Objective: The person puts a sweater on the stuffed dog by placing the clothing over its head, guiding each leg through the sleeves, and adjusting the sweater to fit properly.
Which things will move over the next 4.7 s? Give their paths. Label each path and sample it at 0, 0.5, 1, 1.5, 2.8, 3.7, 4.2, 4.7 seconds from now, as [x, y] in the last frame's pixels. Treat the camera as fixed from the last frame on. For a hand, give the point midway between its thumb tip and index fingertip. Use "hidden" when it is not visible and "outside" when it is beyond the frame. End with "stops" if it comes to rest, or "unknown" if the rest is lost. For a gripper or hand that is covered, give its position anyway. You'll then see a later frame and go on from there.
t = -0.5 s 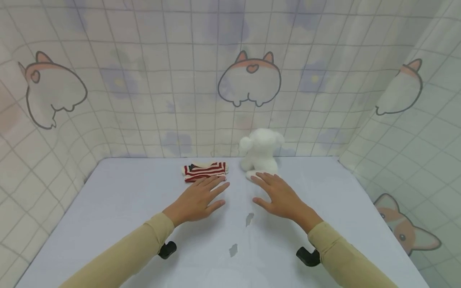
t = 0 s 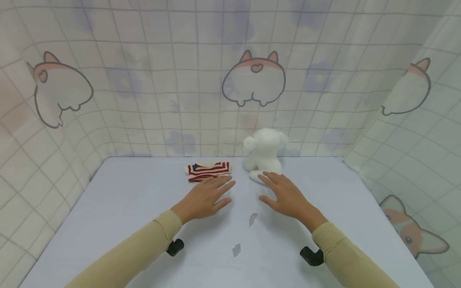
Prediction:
left hand: [232, 190] [238, 188] [243, 186] [249, 183] [255, 177] stops

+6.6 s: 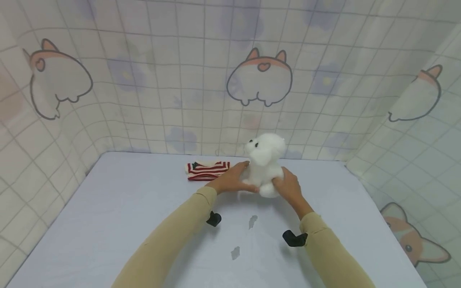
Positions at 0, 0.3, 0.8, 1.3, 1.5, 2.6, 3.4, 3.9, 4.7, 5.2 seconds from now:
white stuffed dog: [264, 164] [262, 165] [261, 165] [259, 155] [259, 153] [265, 155] [255, 157] [254, 168] [251, 173] [251, 173]
left hand: [253, 174] [255, 176] [249, 171] [248, 163] [249, 163] [250, 161] [246, 163] [244, 171] [242, 177] [236, 177]
right hand: [273, 175] [270, 175] [265, 167] [263, 165] [260, 162] [261, 163] [257, 167] [257, 176] [257, 182] [261, 181]

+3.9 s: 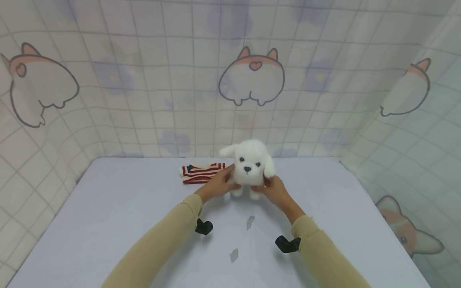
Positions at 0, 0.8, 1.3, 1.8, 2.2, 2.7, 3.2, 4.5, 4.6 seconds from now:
red and white striped sweater: [202, 173] [202, 173] [202, 173] [202, 173] [210, 172] [209, 175] [210, 182] [230, 213] [232, 213]
left hand: [240, 172] [238, 177] [232, 178] [216, 170] [214, 169] [213, 172] [212, 176] [230, 202] [234, 203]
right hand: [253, 176] [253, 182] [257, 181] [262, 184] [264, 189] [262, 194] [258, 196] [240, 202] [239, 203]

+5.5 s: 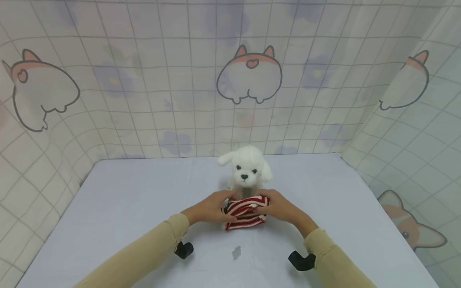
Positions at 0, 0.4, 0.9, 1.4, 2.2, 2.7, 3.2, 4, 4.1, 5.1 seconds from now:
red and white striped sweater: [245, 213] [247, 206] [246, 219] [244, 221] [246, 215] [247, 202] [247, 183] [246, 162] [247, 161] [249, 157]
left hand: [238, 208] [233, 203] [237, 214] [236, 221] [237, 210] [239, 201] [239, 184] [238, 167] [237, 167] [242, 169]
right hand: [251, 204] [256, 206] [252, 217] [250, 220] [253, 213] [250, 201] [253, 186] [250, 173] [251, 172] [254, 166]

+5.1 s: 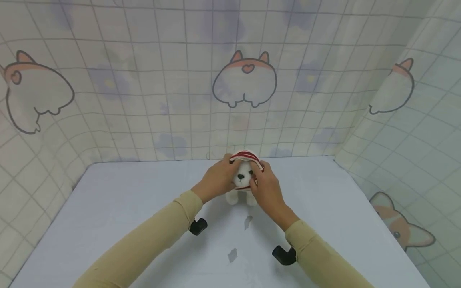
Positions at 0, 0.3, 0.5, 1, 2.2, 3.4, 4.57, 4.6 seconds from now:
red and white striped sweater: [245, 159] [246, 159] [246, 160] [249, 162] [257, 174] [262, 181] [258, 189] [258, 189]
right hand: [250, 168] [251, 169] [250, 172] [252, 176] [253, 178] stops

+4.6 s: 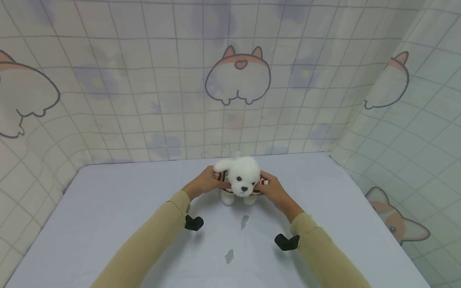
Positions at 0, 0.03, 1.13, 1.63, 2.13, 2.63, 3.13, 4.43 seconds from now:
white stuffed dog: [241, 179] [241, 179] [237, 175] [238, 175] [239, 175] [240, 176] [239, 176] [232, 183]
red and white striped sweater: [254, 188] [254, 188] [242, 188] [244, 188] [245, 187] [244, 188] [243, 186] [239, 180]
left hand: [231, 177] [231, 177] [226, 173] [221, 161] [235, 156] [246, 158] [241, 157] [217, 175]
right hand: [251, 178] [251, 178] [250, 174] [252, 177] [250, 184] [248, 188] [252, 184] [250, 170]

